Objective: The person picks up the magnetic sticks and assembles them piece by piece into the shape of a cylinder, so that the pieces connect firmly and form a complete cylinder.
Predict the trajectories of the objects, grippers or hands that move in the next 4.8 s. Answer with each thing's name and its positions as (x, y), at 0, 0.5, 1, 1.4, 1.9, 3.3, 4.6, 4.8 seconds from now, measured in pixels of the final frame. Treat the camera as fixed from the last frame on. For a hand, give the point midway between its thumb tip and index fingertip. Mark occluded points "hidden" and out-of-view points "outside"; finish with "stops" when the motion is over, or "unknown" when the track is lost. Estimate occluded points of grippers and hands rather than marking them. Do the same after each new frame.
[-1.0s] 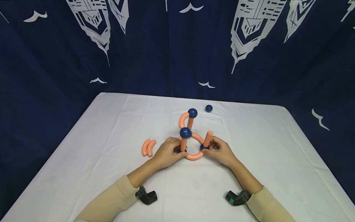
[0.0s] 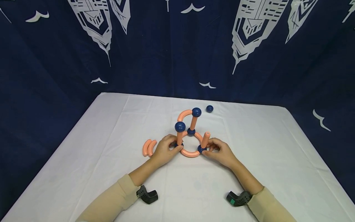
blue magnetic ball: (210, 109) (210, 109) (210, 109) (210, 109) (210, 109) (212, 110) (213, 113) (213, 116)
left hand: (186, 145) (185, 144) (182, 140) stops
right hand: (208, 149) (209, 147) (213, 129) (214, 118) (216, 111) (217, 108) (216, 112) (216, 115)

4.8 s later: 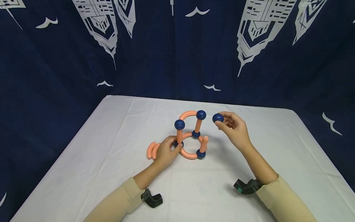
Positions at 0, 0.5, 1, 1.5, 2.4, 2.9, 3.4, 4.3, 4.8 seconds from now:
blue magnetic ball: (218, 119) (212, 129) (209, 134) (210, 134) (202, 137) (203, 142) stops
left hand: (185, 142) (185, 142) (185, 142) (185, 142) (185, 140) (184, 140) (184, 139) (165, 145) (165, 153)
right hand: (221, 119) (215, 129) (211, 135) (206, 147) (201, 155) stops

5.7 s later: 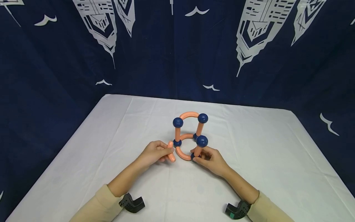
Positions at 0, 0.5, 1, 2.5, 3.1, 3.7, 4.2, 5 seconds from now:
blue magnetic ball: (202, 141) (202, 141) (202, 141) (202, 141) (202, 141) (202, 141) (198, 141) (187, 135)
curved orange magnetic stick: (189, 114) (189, 114) (189, 114) (189, 114) (189, 114) (189, 114) (189, 113) (202, 112)
curved orange magnetic stick: (170, 152) (174, 144) (179, 137) (185, 136) (184, 136) (183, 136) (183, 136) (180, 122)
left hand: (175, 150) (179, 142) (183, 135) (190, 133) (187, 132) (194, 151) (204, 152) (192, 148)
right hand: (197, 156) (196, 155) (197, 156) (197, 155) (203, 153) (206, 135) (201, 133) (207, 138)

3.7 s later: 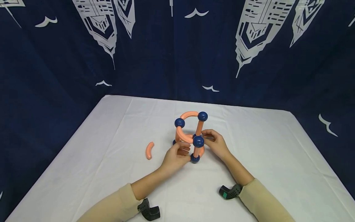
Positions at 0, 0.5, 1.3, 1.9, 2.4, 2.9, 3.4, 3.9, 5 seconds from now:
blue magnetic ball: (199, 142) (198, 142) (186, 135) (178, 125) (178, 124) (180, 122) stops
curved orange magnetic stick: (189, 113) (189, 114) (201, 113) (208, 116) (209, 118) stops
curved orange magnetic stick: (183, 136) (183, 136) (180, 122) (182, 114) (183, 114) (187, 113) stops
left hand: (194, 152) (203, 153) (192, 149) (186, 140) (185, 140) (185, 137) (185, 136) (185, 137) (168, 135)
right hand: (205, 135) (200, 134) (206, 139) (205, 145) (205, 147) (203, 149) stops

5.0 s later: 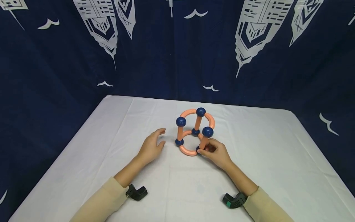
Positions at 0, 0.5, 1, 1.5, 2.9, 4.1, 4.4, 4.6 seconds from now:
curved orange magnetic stick: (149, 149) (149, 149) (150, 150) (153, 148) (174, 152) (190, 136) stops
left hand: (169, 135) (156, 140) (155, 147) (158, 144) (179, 150) (195, 132) stops

